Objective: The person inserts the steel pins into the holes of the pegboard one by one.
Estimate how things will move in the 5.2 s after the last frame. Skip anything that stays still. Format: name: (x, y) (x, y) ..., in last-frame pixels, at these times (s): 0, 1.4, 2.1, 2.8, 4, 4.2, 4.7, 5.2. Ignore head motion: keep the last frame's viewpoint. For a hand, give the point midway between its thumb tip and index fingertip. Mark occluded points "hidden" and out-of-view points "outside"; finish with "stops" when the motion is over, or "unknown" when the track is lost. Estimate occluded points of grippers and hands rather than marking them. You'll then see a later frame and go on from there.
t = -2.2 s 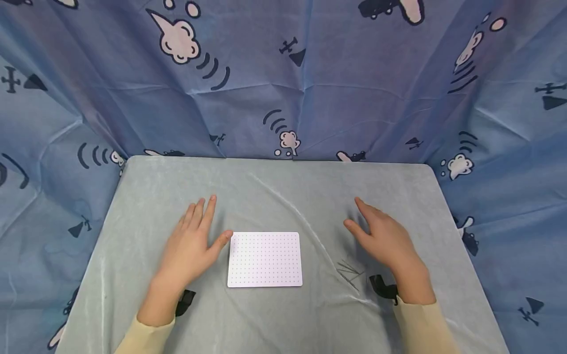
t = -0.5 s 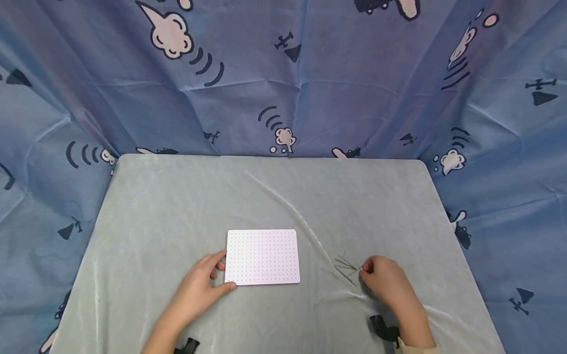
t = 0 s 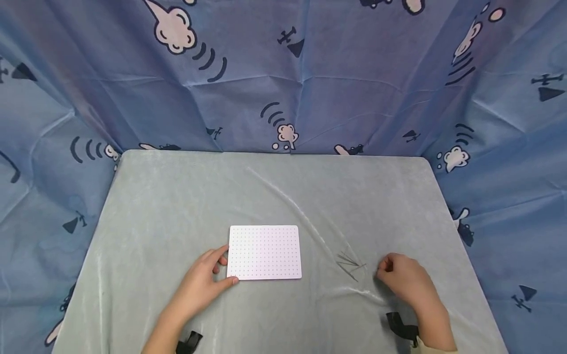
thin steel pin: (377, 269) (282, 251) (283, 256) stops
right hand: (390, 271) (293, 250) (295, 257) (362, 267) (351, 268) (354, 267) (363, 264) (358, 257)

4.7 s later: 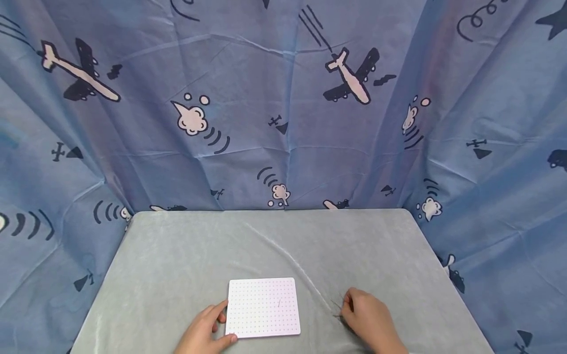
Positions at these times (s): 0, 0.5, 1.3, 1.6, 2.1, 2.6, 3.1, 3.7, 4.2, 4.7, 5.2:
thin steel pin: (338, 307) (338, 297) (281, 306) (271, 309) stops
right hand: (356, 306) (349, 299) (292, 307) (283, 311) (278, 309) (278, 310) (285, 307) (339, 286) (346, 304) stops

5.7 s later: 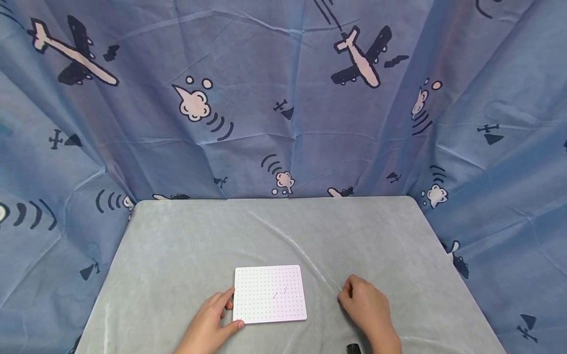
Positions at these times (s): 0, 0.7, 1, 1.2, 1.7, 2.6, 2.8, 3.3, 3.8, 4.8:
thin steel pin: (340, 290) (349, 282) (346, 279) (336, 281) (295, 293) (283, 297) stops
right hand: (357, 294) (359, 280) (356, 281) (348, 280) (308, 291) (293, 295) (293, 296) (293, 297) (296, 295) (297, 291)

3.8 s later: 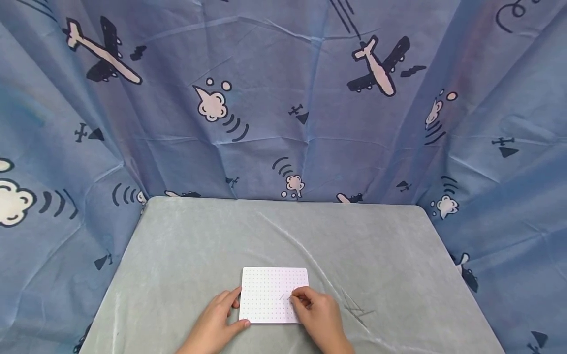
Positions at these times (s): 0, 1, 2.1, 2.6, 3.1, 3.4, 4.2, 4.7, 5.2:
thin steel pin: hidden hidden hidden hidden (339, 289) (340, 289) (340, 291) (341, 285) (305, 288)
right hand: (303, 297) (305, 293) (344, 292) (352, 294) (355, 297) (356, 295) (357, 297) (354, 283) (320, 290)

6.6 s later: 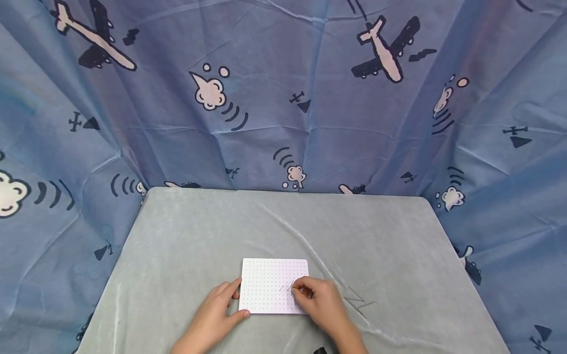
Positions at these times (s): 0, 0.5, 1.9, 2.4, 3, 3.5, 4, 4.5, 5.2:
thin steel pin: hidden hidden (349, 300) (349, 301) (354, 299) (340, 288) (302, 285) (289, 291) (285, 293)
right hand: (304, 291) (306, 290) (358, 302) (359, 306) (365, 299) (353, 290) (318, 287) (301, 293) (298, 295)

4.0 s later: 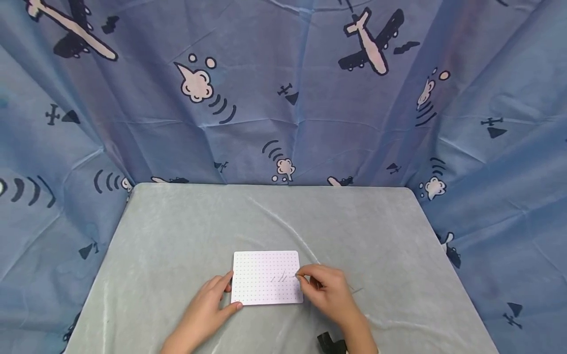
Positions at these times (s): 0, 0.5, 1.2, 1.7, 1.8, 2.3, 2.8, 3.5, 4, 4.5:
thin steel pin: (293, 275) (280, 282) stops
right hand: (308, 277) (292, 283) (289, 285) (289, 285) (289, 285) (309, 280) (358, 282) (364, 292) (365, 294) (370, 286)

